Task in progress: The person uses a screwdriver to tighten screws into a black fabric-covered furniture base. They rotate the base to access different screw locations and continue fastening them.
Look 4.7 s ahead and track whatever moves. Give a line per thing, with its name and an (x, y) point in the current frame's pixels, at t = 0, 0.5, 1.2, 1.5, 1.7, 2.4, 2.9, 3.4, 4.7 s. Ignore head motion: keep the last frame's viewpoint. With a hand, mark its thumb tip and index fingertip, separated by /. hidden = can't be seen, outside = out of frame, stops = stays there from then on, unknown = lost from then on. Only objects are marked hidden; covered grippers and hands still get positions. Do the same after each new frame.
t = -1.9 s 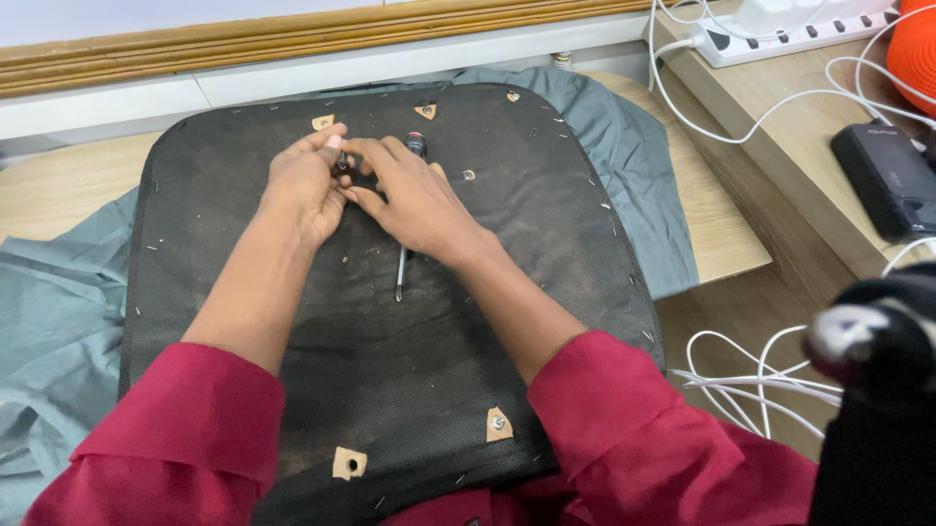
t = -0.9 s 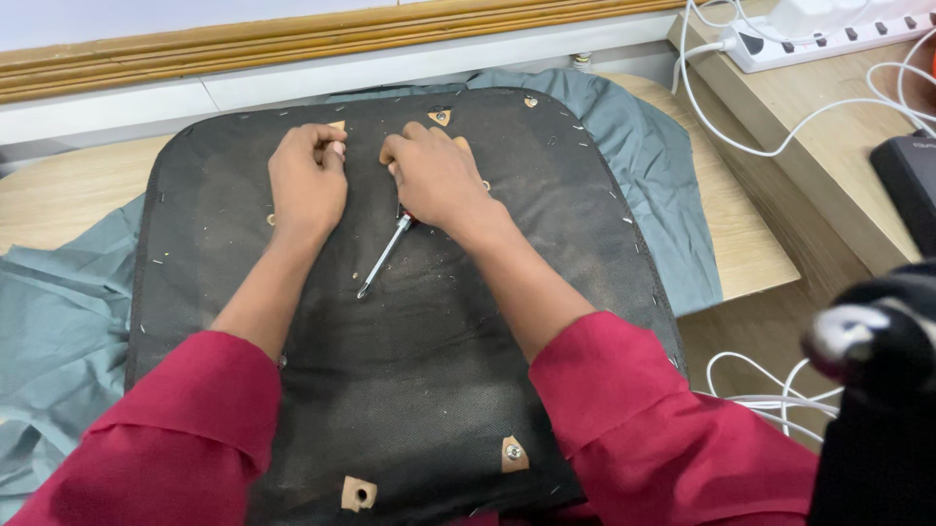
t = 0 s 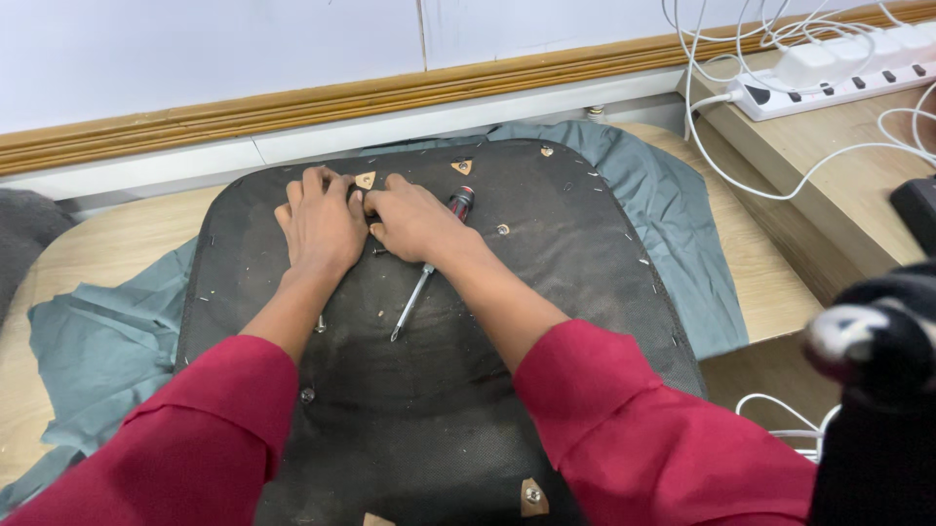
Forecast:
small metal screw: (379, 251) (375, 244) (371, 235) (369, 231) (367, 222) (359, 191) (355, 169) stops
left hand: (357, 199)/(351, 181) (337, 200)/(345, 190) (342, 202)/(344, 187) stops
right hand: (375, 232)/(369, 211) (366, 270)/(364, 242) (373, 229)/(375, 209) (379, 230)/(374, 225) (378, 206)/(375, 194) (359, 173)/(352, 148) (349, 180)/(348, 159) (356, 178)/(347, 165) (355, 181)/(342, 158)

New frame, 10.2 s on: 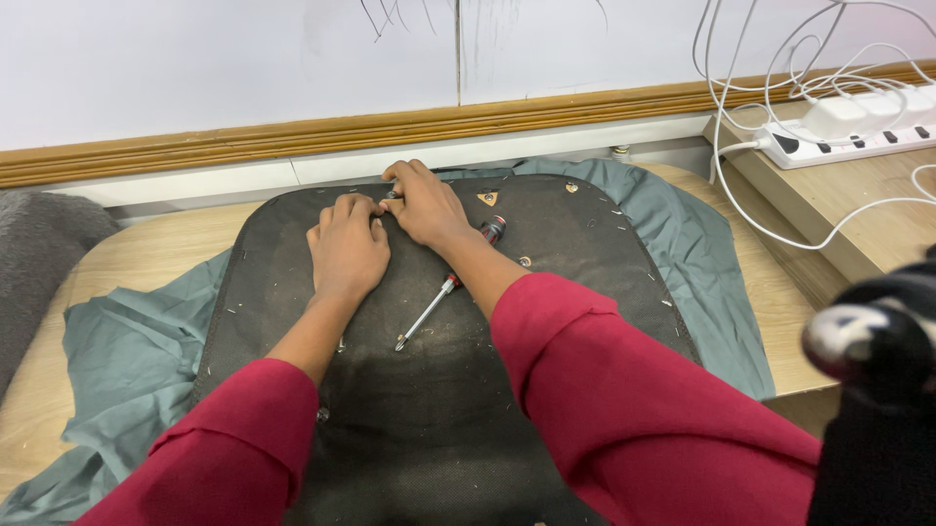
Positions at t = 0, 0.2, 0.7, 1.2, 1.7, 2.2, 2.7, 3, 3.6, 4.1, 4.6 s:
left hand: (378, 224)/(375, 210) (378, 224)/(377, 210) (378, 225)/(377, 212) (378, 226)/(377, 211) (378, 226)/(377, 211) (378, 225)/(378, 211) (377, 228)/(382, 209) (379, 228)/(385, 205) (378, 223)/(384, 204) (377, 223)/(384, 204) (386, 215)/(380, 189)
right hand: (388, 205)/(390, 181) (389, 201)/(386, 184) (392, 201)/(383, 184) (393, 202)/(387, 183) (387, 202)/(383, 183) (383, 199)/(388, 194) (380, 186)/(396, 191) (386, 180)/(393, 182) (385, 194)/(394, 195) (393, 184)/(396, 189) (397, 172)/(403, 181)

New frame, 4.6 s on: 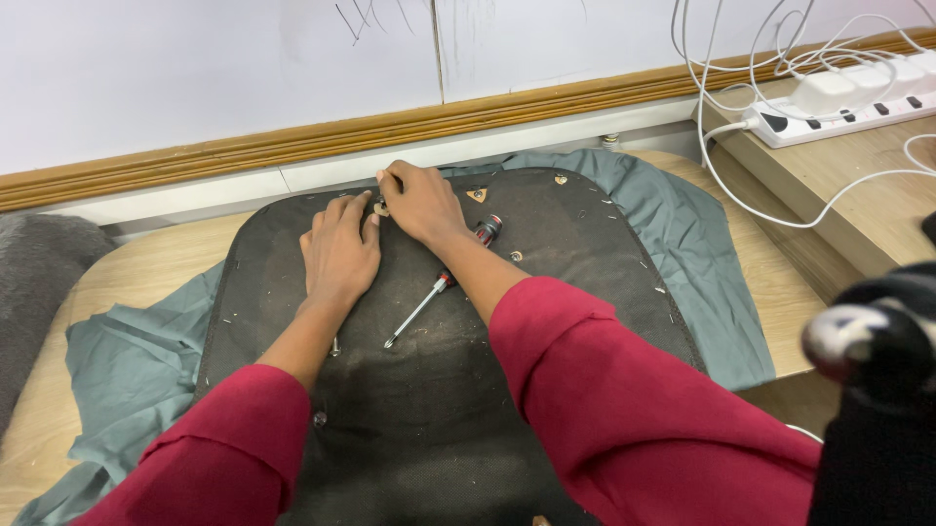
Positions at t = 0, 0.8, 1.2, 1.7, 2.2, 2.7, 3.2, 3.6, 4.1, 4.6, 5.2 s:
right hand: (382, 176)/(388, 184) (379, 191)/(383, 174) (380, 192)/(383, 174) (381, 189)/(390, 174) (374, 193)/(387, 166) (378, 192)/(389, 173) (373, 194)/(389, 163) (375, 196)/(390, 167) (379, 194)/(390, 172) (374, 202)/(385, 173) (373, 204)/(382, 178)

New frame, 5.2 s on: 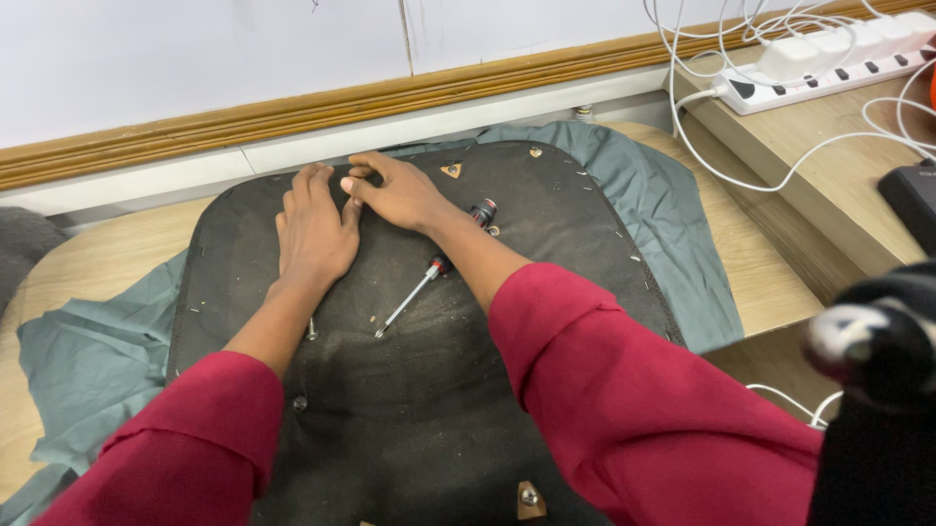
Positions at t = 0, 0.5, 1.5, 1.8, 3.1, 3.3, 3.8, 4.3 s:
left hand: (358, 201)/(328, 168) (356, 209)/(343, 183) (357, 207)/(344, 187) (352, 204)/(336, 172) (349, 210)/(337, 175) (351, 212)/(343, 184) (356, 208)/(331, 168) (352, 213)/(339, 177)

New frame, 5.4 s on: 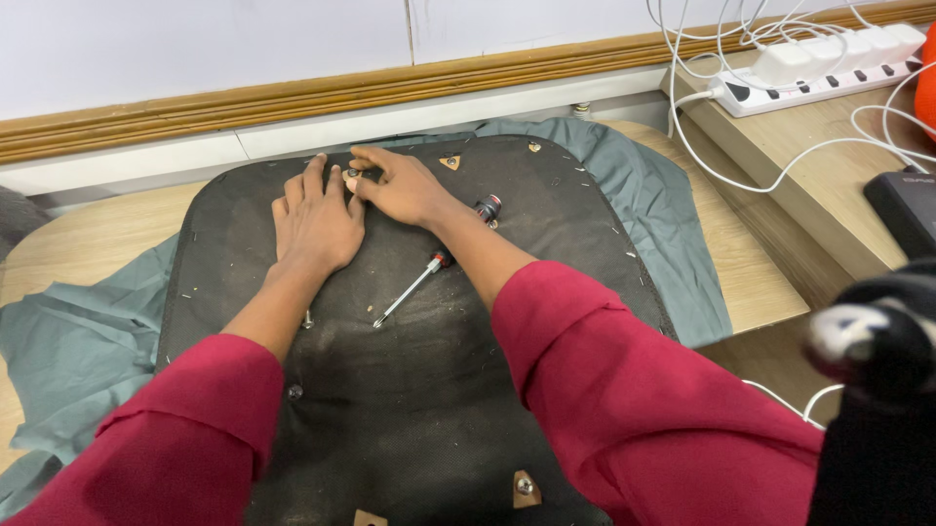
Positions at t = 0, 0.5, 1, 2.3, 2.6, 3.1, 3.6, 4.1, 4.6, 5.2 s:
screwdriver with red and black handle: (436, 264) (436, 264) (436, 264) (436, 264) (436, 264) (436, 264) (436, 264) (436, 264) (427, 263) (391, 202)
left hand: (358, 196)/(336, 163) (358, 199)/(337, 161) (359, 202)/(342, 169) (352, 195)/(343, 170) (353, 199)/(344, 172) (355, 197)/(342, 170) (354, 200)/(344, 174) (361, 209)/(347, 185) (431, 276)/(417, 252) (395, 204)/(379, 213)
right hand: (353, 184)/(358, 146) (351, 178)/(357, 147) (353, 179)/(356, 154) (350, 189)/(354, 148) (353, 180)/(352, 147) (356, 181)/(354, 150) (357, 180)/(353, 148) (360, 180)/(352, 153) (359, 166)/(349, 157) (406, 144)/(447, 109)

